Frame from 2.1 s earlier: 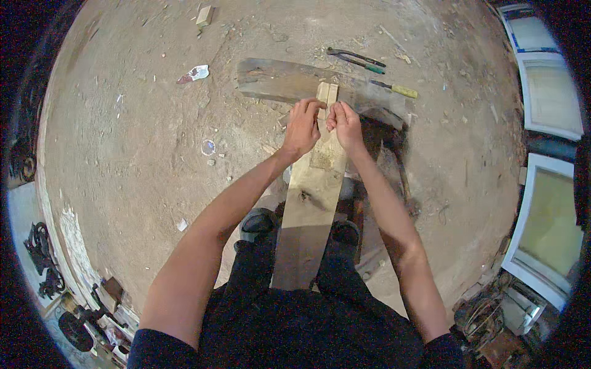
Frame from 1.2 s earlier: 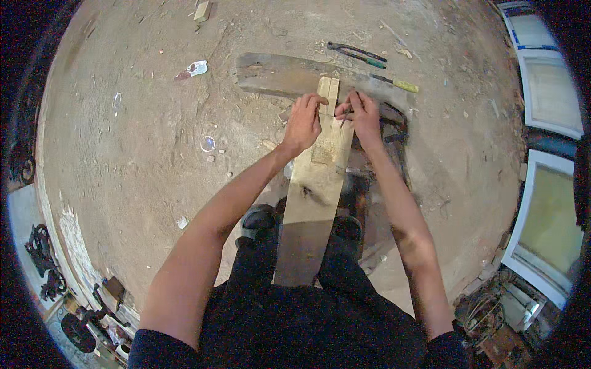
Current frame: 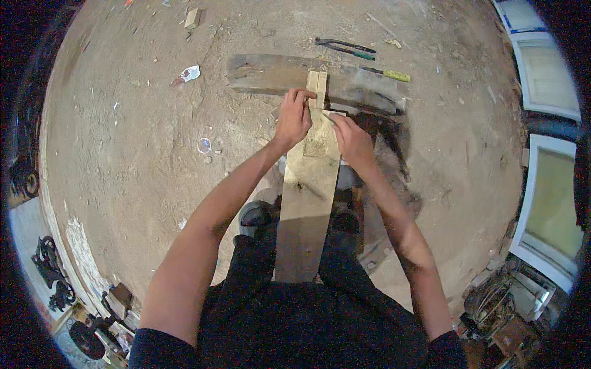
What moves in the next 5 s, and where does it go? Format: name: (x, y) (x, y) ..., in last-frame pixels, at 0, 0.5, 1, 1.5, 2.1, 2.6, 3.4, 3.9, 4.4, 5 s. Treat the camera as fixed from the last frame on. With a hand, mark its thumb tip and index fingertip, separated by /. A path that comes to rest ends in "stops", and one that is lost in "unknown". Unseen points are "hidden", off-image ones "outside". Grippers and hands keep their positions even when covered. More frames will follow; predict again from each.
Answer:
left hand: (305, 107)/(312, 96) (306, 106)/(312, 97) (305, 106)/(312, 97) (305, 107)/(312, 97) (305, 106)/(312, 97) (306, 106)/(312, 98) (307, 105)/(313, 97) (326, 122)/(325, 114) (333, 121)/(328, 116) (331, 120)/(325, 115)
right hand: (337, 127)/(334, 119) (335, 129)/(331, 124) (336, 132)/(332, 127) (335, 131)/(332, 125) (332, 129)/(334, 125) (330, 127)/(333, 124) (330, 124)/(333, 121) (324, 102)/(327, 96) (366, 122)/(370, 117) (347, 199)/(364, 186)

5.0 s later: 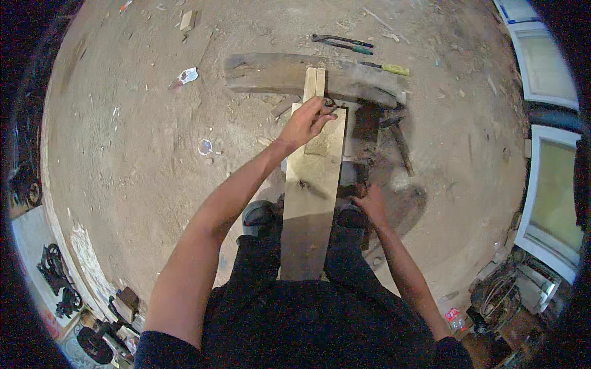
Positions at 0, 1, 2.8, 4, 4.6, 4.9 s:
axe with wooden handle: (361, 189) (383, 186) (403, 112) (375, 139) (357, 132) (376, 128)
right hand: (350, 196)/(367, 181) (377, 190)/(383, 180) (382, 125)/(383, 126) (362, 141)/(369, 143) (354, 139)/(360, 146) (363, 137)/(368, 142)

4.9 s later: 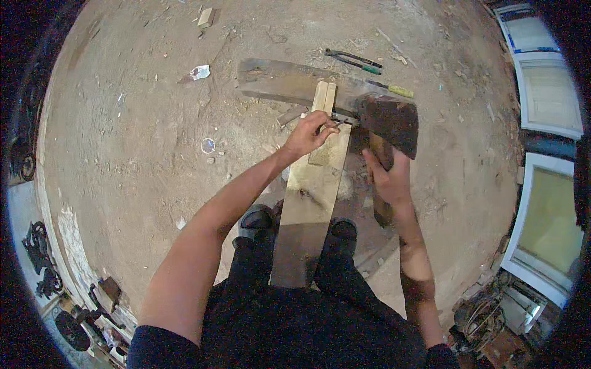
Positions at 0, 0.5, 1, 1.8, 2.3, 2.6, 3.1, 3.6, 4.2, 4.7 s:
axe with wooden handle: (381, 146) (384, 141) (388, 140) (360, 149) (376, 150) (383, 141) (380, 139) (381, 147) stops
right hand: (366, 153)/(369, 158) (364, 147)/(369, 157) (370, 147)/(373, 156) (357, 162)/(361, 167) (365, 153)/(370, 161) (362, 150)/(367, 157) (363, 147)/(367, 157) (362, 152)/(366, 156) (360, 150)/(366, 157) (365, 151)/(371, 160)

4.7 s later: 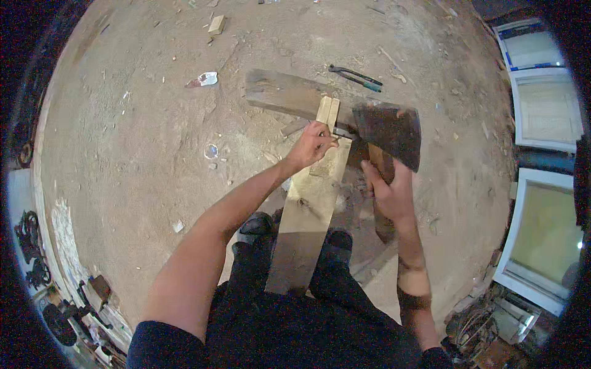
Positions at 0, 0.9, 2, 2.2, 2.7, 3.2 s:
axe with wooden handle: (381, 159) (367, 152) (386, 160) (354, 160) (359, 160) (373, 184)
left hand: (334, 145)/(335, 144) (334, 146)/(332, 144) (335, 147)/(337, 138) (334, 147)/(337, 138) (319, 148)/(334, 125) (322, 151)/(335, 128)
right hand: (365, 163)/(370, 173) (353, 161)/(356, 169) (366, 169)/(371, 176) (355, 174)/(363, 172) (354, 166)/(361, 170) (365, 189)/(374, 185)

